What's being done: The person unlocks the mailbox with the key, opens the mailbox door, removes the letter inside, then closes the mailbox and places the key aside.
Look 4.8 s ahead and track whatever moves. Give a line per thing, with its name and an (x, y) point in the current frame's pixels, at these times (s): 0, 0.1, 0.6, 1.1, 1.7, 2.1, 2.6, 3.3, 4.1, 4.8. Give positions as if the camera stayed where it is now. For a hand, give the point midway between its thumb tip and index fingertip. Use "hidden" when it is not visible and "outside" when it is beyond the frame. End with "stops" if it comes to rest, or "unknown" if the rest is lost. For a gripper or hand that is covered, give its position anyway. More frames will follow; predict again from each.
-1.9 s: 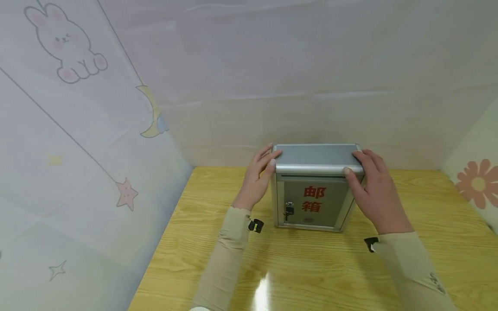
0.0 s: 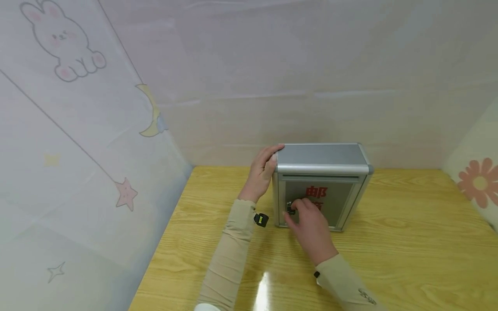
small black-headed keys: (291, 208) (291, 208) (291, 208) (292, 207) (292, 209) (295, 218) (300, 228) stops
right hand: (294, 213) (294, 213) (294, 213) (295, 211) (295, 216) (298, 226) (305, 235) (306, 235) (304, 197) (310, 206)

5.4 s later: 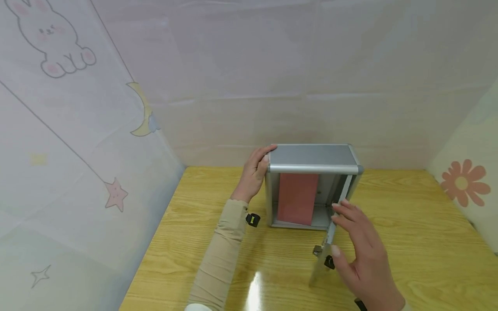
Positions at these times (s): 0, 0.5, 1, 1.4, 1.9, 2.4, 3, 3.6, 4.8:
right hand: (338, 231) (388, 233) (419, 222) (432, 217) (442, 218) (370, 224) (306, 230) (308, 210) (316, 197)

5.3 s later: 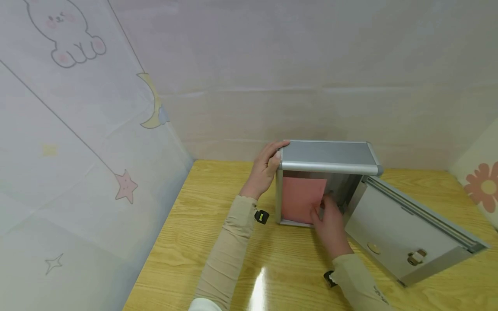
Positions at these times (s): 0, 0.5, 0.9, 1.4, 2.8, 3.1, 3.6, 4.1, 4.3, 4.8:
pink envelope: (303, 200) (303, 201) (314, 205) (326, 218) (320, 268) (320, 271) (320, 272) (319, 268) (318, 264) (316, 257)
right hand: (321, 204) (323, 206) (336, 215) (352, 231) (318, 279) (315, 285) (316, 287) (314, 280) (314, 276) (313, 268)

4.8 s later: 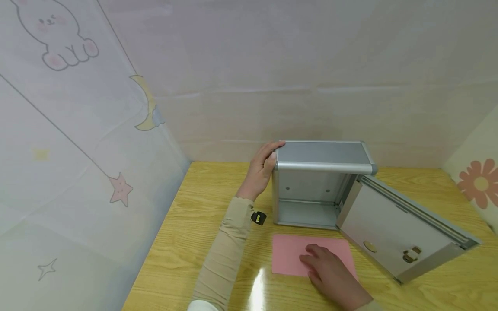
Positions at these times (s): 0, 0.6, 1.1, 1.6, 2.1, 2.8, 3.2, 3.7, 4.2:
right hand: (310, 267) (310, 267) (307, 261) (324, 237) (363, 219) (403, 217) (412, 220) (404, 230) (369, 241)

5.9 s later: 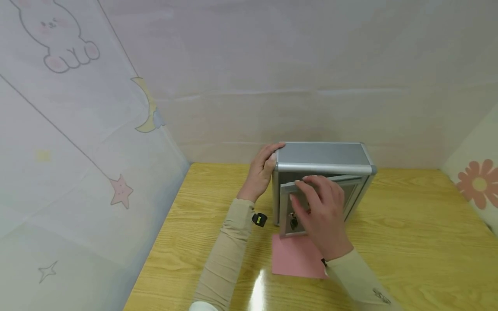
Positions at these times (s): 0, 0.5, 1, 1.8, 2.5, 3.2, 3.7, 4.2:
small black-headed keys: (293, 222) (293, 222) (293, 222) (289, 208) stops
right hand: (300, 190) (300, 186) (307, 194) (297, 210) (294, 210) stops

